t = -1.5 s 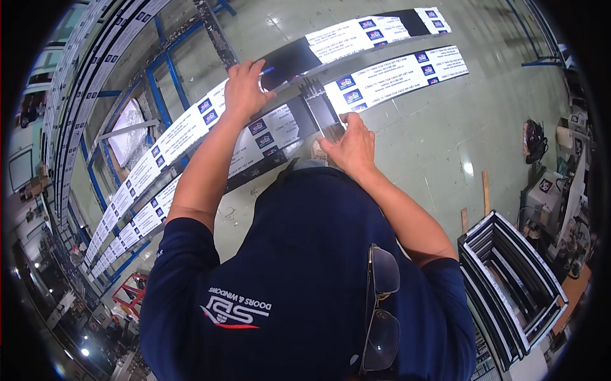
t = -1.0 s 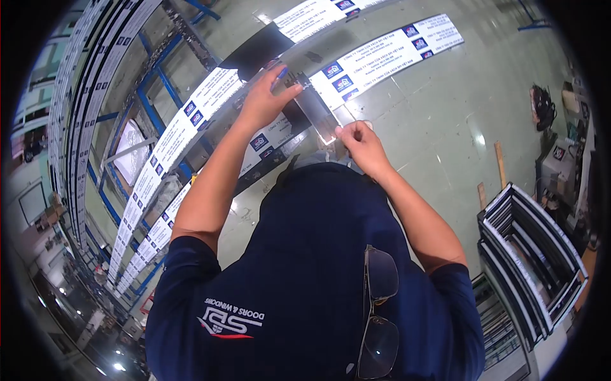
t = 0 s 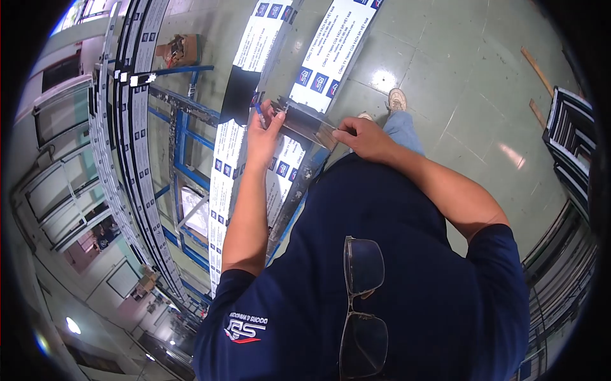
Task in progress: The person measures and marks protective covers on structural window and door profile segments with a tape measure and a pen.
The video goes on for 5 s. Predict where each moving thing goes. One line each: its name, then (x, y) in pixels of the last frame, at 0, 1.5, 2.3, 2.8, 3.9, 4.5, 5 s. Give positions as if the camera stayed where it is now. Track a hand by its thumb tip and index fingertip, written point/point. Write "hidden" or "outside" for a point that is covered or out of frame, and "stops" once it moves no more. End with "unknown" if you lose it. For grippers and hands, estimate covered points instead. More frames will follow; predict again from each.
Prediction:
blue marker pen: (260, 112) (258, 113) (258, 113) (258, 114) (257, 125) stops
left hand: (282, 114)/(271, 104) (281, 114)/(270, 104) (281, 114)/(269, 104) (281, 113)/(269, 102) (290, 128)/(265, 113) stops
right hand: (335, 133)/(342, 137) (335, 132)/(344, 137) (335, 132)/(344, 137) (335, 132)/(348, 139) (324, 120)/(340, 128) stops

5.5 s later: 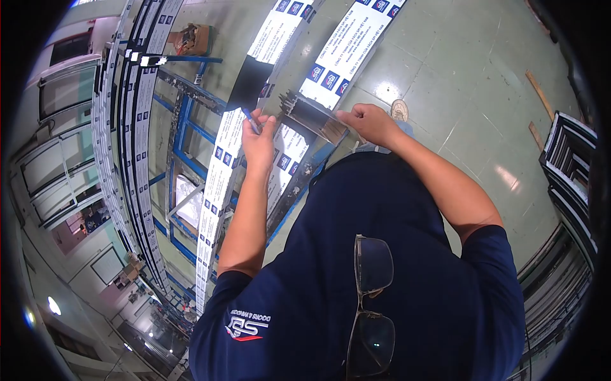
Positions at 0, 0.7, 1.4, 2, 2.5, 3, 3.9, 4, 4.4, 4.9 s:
short aluminium profile offcut: (313, 117) (306, 120) (256, 154) (181, 222) (180, 232) (181, 235) (182, 232) (183, 232) (184, 230) hidden
blue marker pen: (251, 120) (266, 100) (252, 143) (250, 222) (216, 251) (189, 252) hidden hidden hidden hidden
left hand: (273, 118)/(261, 112) (279, 99)/(281, 100) (260, 140)/(263, 135) (253, 225)/(254, 214) (219, 256)/(218, 248) (190, 252)/(196, 251) (189, 216)/(192, 216) (185, 224)/(189, 222) (222, 223)/(226, 222) (245, 162)/(247, 164)
right hand: (339, 116)/(358, 127) (333, 125)/(351, 136) (326, 112)/(343, 123) (199, 173)/(209, 171) (188, 213)/(194, 208) (192, 210)/(193, 202) (246, 158)/(238, 150) (263, 149)/(257, 139) (373, 99)/(364, 85) (422, 117)/(418, 102)

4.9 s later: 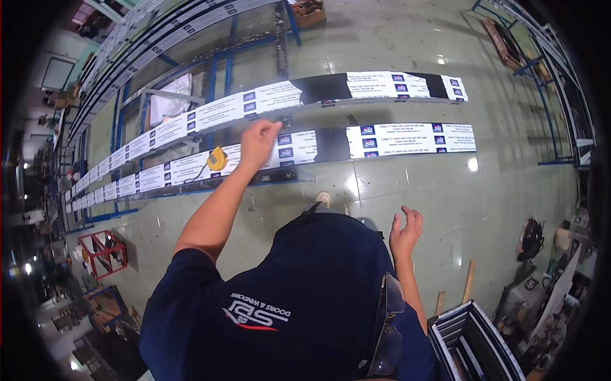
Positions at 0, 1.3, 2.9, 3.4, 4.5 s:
yellow tape measure: (217, 159) (217, 158) hidden (225, 186) (236, 183)
long black profile with white protective film: (231, 158) (231, 158) (260, 158) (258, 157) (201, 169)
left hand: (276, 125)/(273, 128) (227, 161)/(213, 152) (227, 166)/(225, 170) (227, 172)/(220, 182) (234, 162)/(226, 183)
right hand: (397, 216)/(404, 206) (402, 126)/(396, 104) (403, 152)/(404, 132) (422, 153)/(411, 128) (419, 148)/(418, 141)

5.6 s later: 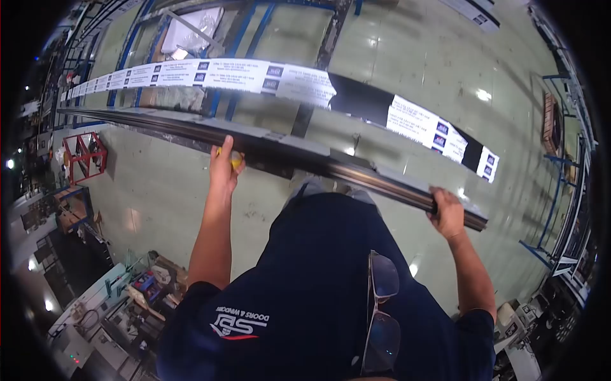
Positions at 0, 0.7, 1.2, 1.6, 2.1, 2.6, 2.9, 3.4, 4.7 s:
yellow tape measure: (234, 161) (216, 164) (227, 171) (234, 156) (232, 156) (307, 161) (347, 183) (309, 165) (305, 122)
long black profile with white protective film: (253, 145) (242, 138) (239, 143) (229, 119) (248, 121) (247, 115) stops
left hand: (230, 136)/(226, 139) (212, 137)/(216, 142) (218, 155)/(220, 153) (219, 142)/(220, 142) (227, 144)/(224, 143) (318, 175)/(320, 145) (353, 199)/(361, 161) (315, 169)/(304, 167) (298, 130)/(298, 128)
right hand: (432, 211)/(432, 188) (429, 207)/(428, 190) (426, 213)/(423, 186) (433, 194)/(430, 171) (432, 189)/(428, 167) (372, 186)/(375, 171) (359, 180)/(355, 183) (464, 203)/(460, 207) (486, 186)/(491, 188)

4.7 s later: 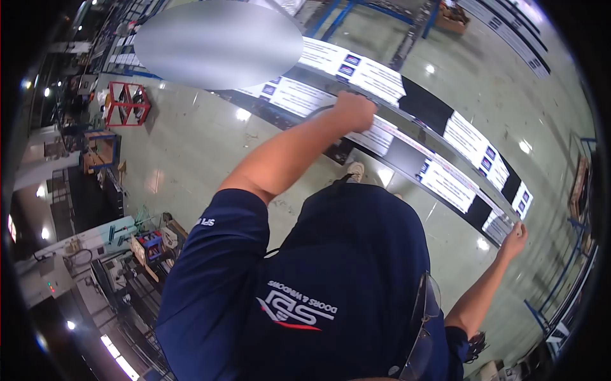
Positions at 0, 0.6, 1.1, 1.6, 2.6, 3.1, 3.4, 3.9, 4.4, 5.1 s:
blue marker pen: hidden hidden hidden (246, 16) (281, 1) (322, 53) (329, 81) (490, 265) (503, 266) (505, 264)
yellow tape measure: (368, 114) (358, 118) (284, 71) (208, 52) (233, 12) (275, 14) stops
long steel ruler: (278, 8) (278, 8) (278, 8) (278, 8) outside (329, 24) (374, 51) (468, 212) stops
left hand: (365, 116)/(363, 115) (370, 125)/(362, 104) (280, 47)/(279, 45) (201, 39)/(206, 38) (231, 13)/(227, 0) (295, 5)/outside (356, 51)/(367, 51) (458, 192)/(463, 192) (478, 220)/(481, 221) (474, 220)/(481, 221)
right hand: (517, 220)/(520, 223) (511, 167)/(530, 165) (406, 59)/(408, 52) (249, 12)/(253, 13) (277, 6)/(284, 2) (308, 54)/(315, 56) (316, 66)/(322, 76) (504, 253)/(506, 248) (512, 254)/(512, 249) (513, 249)/(511, 247)

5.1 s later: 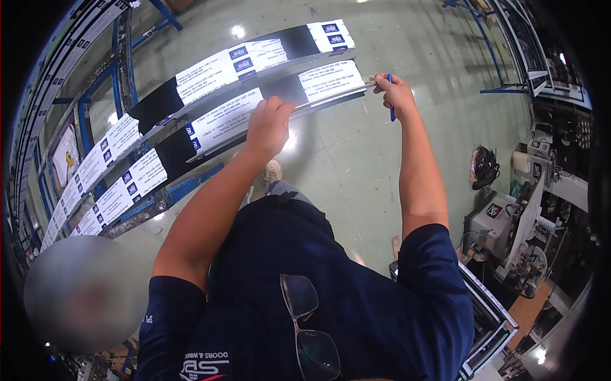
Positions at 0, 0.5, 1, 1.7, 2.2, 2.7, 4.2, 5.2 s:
blue marker pen: (390, 97) (403, 96) (400, 98) (397, 92) (273, 133) (238, 190) (372, 36) (163, 157)
long steel ruler: (294, 112) (284, 115) (285, 108) (286, 109) (259, 124) stops
left hand: (286, 115)/(294, 107) (279, 122)/(290, 112) (276, 114)/(286, 102) (286, 124)/(286, 106) (256, 175)/(259, 170) (143, 199)/(150, 196) (247, 135)/(241, 130) (251, 137)/(242, 132)
right hand: (378, 78)/(376, 78) (400, 74)/(398, 70) (390, 79)/(396, 78) (387, 73)/(383, 77) (261, 132)/(260, 138) (246, 193)/(253, 190) (365, 25)/(365, 11) (172, 167)/(174, 160)

